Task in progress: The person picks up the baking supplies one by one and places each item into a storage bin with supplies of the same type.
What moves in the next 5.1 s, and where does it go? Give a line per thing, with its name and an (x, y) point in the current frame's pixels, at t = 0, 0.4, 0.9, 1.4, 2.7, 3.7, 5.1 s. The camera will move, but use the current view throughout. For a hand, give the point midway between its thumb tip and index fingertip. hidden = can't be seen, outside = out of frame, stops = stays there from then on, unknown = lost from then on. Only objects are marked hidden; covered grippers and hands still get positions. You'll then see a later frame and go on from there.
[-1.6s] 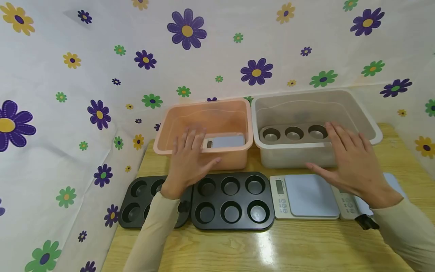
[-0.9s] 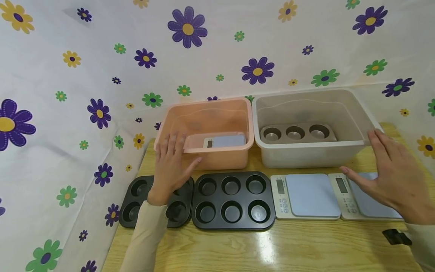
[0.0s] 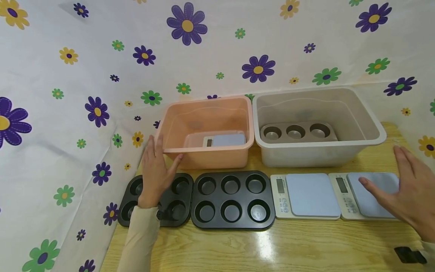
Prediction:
right hand: (376, 159) (386, 164) (390, 169) (397, 174) (395, 188) (401, 185) unknown

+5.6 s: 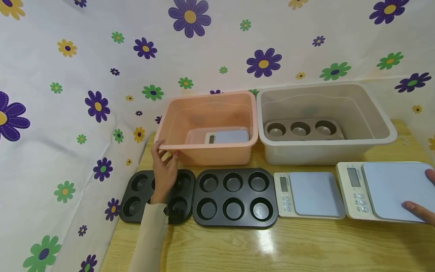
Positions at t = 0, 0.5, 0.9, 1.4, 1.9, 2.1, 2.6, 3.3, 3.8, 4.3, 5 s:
white digital kitchen scale with pale blue platform: hidden (379, 189) (362, 183) (342, 171) (328, 157) (317, 150) (291, 138) (254, 120) (242, 119) (231, 119) (216, 116)

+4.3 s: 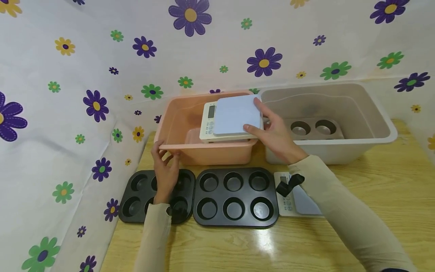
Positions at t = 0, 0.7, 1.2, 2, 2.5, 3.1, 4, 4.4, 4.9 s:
white digital kitchen scale with pale blue platform: (232, 119) (217, 115) (219, 120) (206, 134) stops
right hand: (250, 112) (231, 105) (225, 111) (235, 102) (242, 107) (255, 112) (295, 129) (313, 140) (328, 156)

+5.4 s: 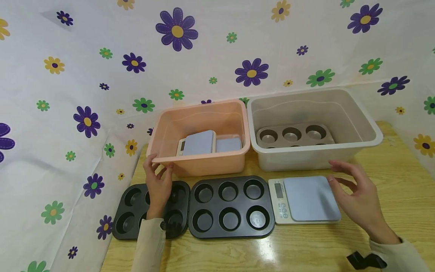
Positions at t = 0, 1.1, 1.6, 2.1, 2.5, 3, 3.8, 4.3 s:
white digital kitchen scale with pale blue platform: (304, 199) (304, 199) (304, 199) (304, 199) (304, 199) (305, 200) (311, 197) (313, 193)
right hand: (327, 171) (332, 189) (329, 192) (327, 194) (328, 191) (326, 189) (335, 187) (340, 184)

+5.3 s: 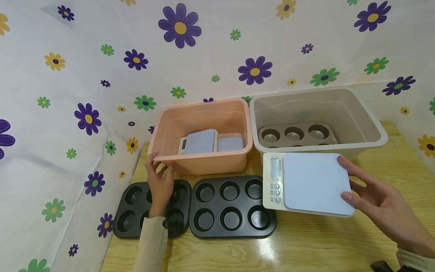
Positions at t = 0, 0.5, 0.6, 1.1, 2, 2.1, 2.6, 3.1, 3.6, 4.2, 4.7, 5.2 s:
white digital kitchen scale with pale blue platform: (307, 184) (294, 173) (288, 170) (268, 159) (240, 134) (237, 132) (221, 126) (209, 124) (203, 127) (202, 133) (201, 139) (195, 142)
right hand: (339, 177) (325, 166) (321, 163) (299, 149) (267, 122) (264, 120) (246, 111) (228, 107) (218, 112) (212, 118) (213, 123) (219, 125)

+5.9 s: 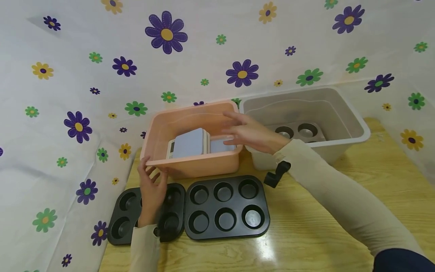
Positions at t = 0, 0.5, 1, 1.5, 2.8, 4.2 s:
left hand: (162, 161) (155, 164) (142, 171) (134, 181) (121, 203) (125, 210)
right hand: (224, 121) (235, 121) (251, 119) (264, 117) (322, 112) (371, 113)

